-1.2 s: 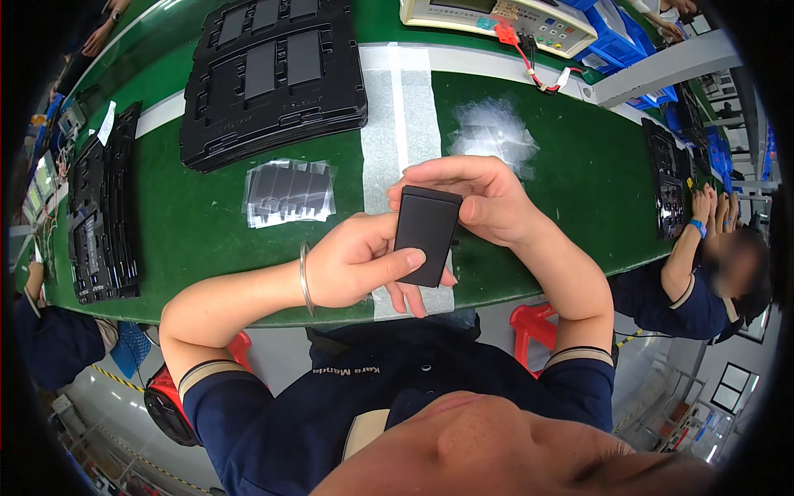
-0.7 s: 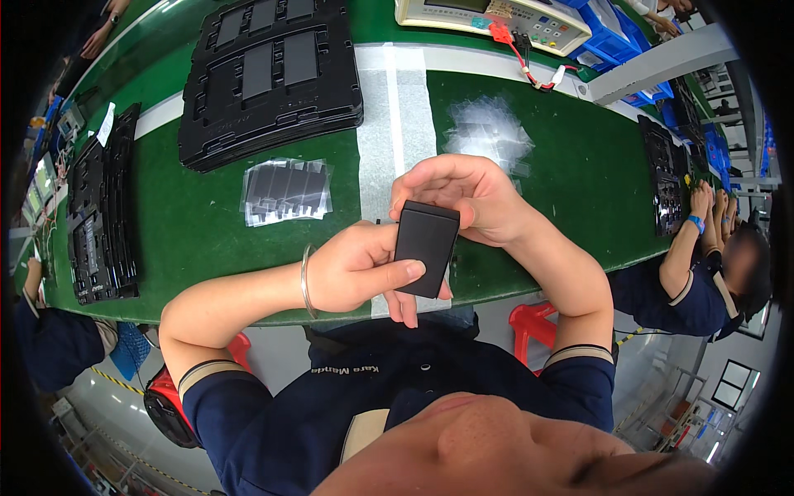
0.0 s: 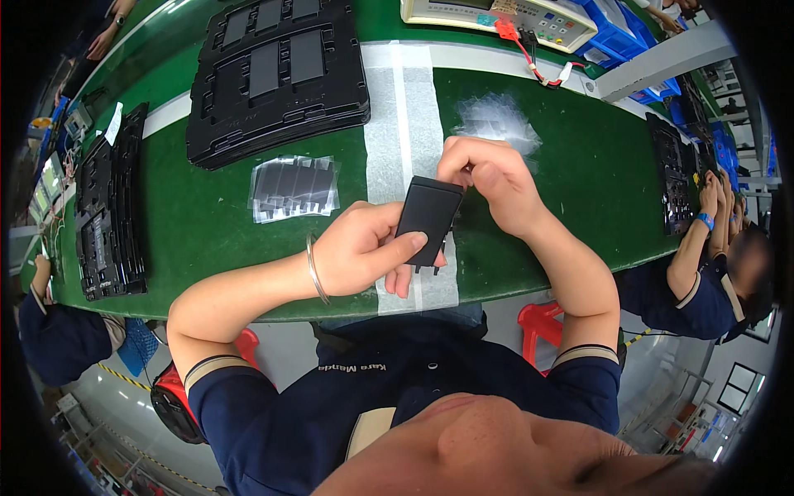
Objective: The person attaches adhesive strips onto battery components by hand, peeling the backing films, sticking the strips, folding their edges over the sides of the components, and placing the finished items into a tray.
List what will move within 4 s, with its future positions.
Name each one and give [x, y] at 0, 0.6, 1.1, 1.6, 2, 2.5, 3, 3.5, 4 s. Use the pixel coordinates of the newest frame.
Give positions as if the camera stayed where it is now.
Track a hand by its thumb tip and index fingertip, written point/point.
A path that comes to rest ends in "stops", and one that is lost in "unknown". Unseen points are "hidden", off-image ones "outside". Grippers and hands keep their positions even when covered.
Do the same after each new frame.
black rectangular battery: [427, 221] [425, 226] [423, 231] [413, 202] [418, 214] [422, 213] [397, 180] [435, 175] [467, 220]
clear backing sheet with black adhesive strips: hidden [413, 257] [413, 257] [413, 257] [413, 257] [413, 257] [413, 257] [413, 257] [382, 215]
black adhesive strip with tabs: hidden [435, 252] [435, 252] [435, 252] [435, 252] [435, 252] [435, 252] [435, 252] [406, 215]
left hand: [421, 234]/[433, 241] [423, 226]/[413, 247] [413, 217]/[427, 253] [409, 204]/[434, 202] [418, 220]/[434, 233] [421, 213]/[438, 240] [389, 185]/[411, 179] [413, 259]/[423, 236] [365, 281]/[389, 237]
right hand: [447, 176]/[447, 186] [431, 195]/[441, 196] [471, 215]/[410, 169] [441, 199]/[431, 142] [429, 216]/[412, 165] [455, 197]/[412, 145] [427, 233]/[403, 184] [456, 232]/[434, 170] [481, 245]/[465, 215]

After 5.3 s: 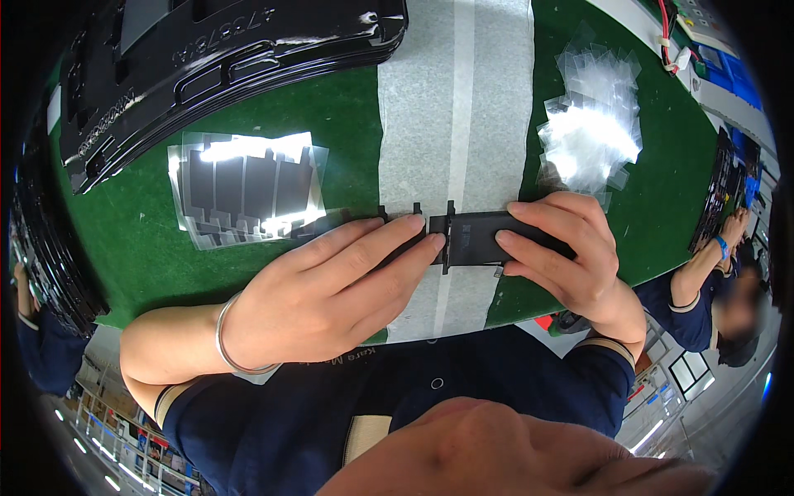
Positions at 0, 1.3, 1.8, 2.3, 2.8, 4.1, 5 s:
black rectangular battery: [506, 238] [503, 260] [438, 340] [440, 320] [438, 338] [475, 350] [472, 358]
clear backing sheet with black adhesive strips: [395, 236] [446, 213] [467, 336] [471, 311] [466, 231] [483, 321] [483, 321]
black adhesive strip with tabs: [440, 238] [473, 261] [454, 394] [456, 348] [458, 364] [497, 386] [482, 413]
left hand: [382, 281]/[400, 262] [418, 360]/[435, 336] [434, 339]/[435, 333] [437, 321]/[424, 315] [437, 332]/[439, 322] [452, 356]/[461, 353] [431, 364]/[444, 359]
right hand: [515, 270]/[509, 232] [497, 280]/[509, 255] [517, 345]/[518, 335] [505, 306]/[491, 307] [508, 224]/[526, 238] [474, 342]/[477, 327] [473, 355]/[479, 345]

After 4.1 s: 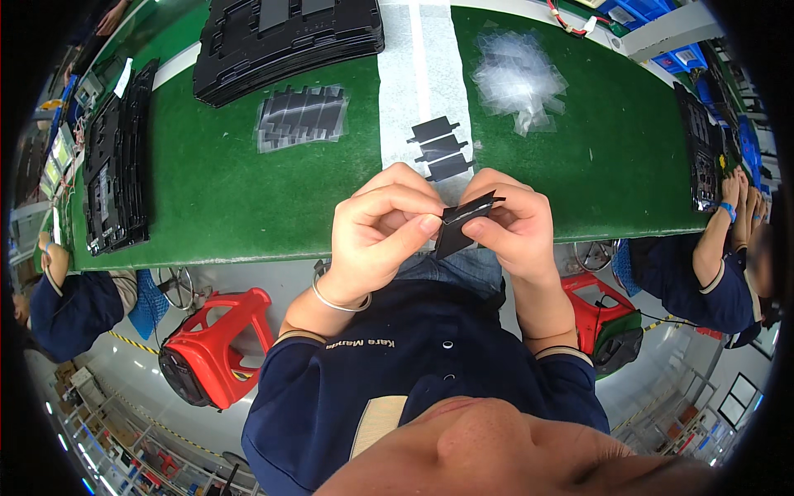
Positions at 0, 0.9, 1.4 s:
black adhesive strip with tabs: [469, 207] [452, 210] [460, 193]
left hand: [435, 222]/[442, 215] [413, 213]/[421, 195] [424, 214]/[434, 203]
right hand: [461, 230]/[460, 215] [456, 226]/[455, 203] [468, 214]/[471, 195]

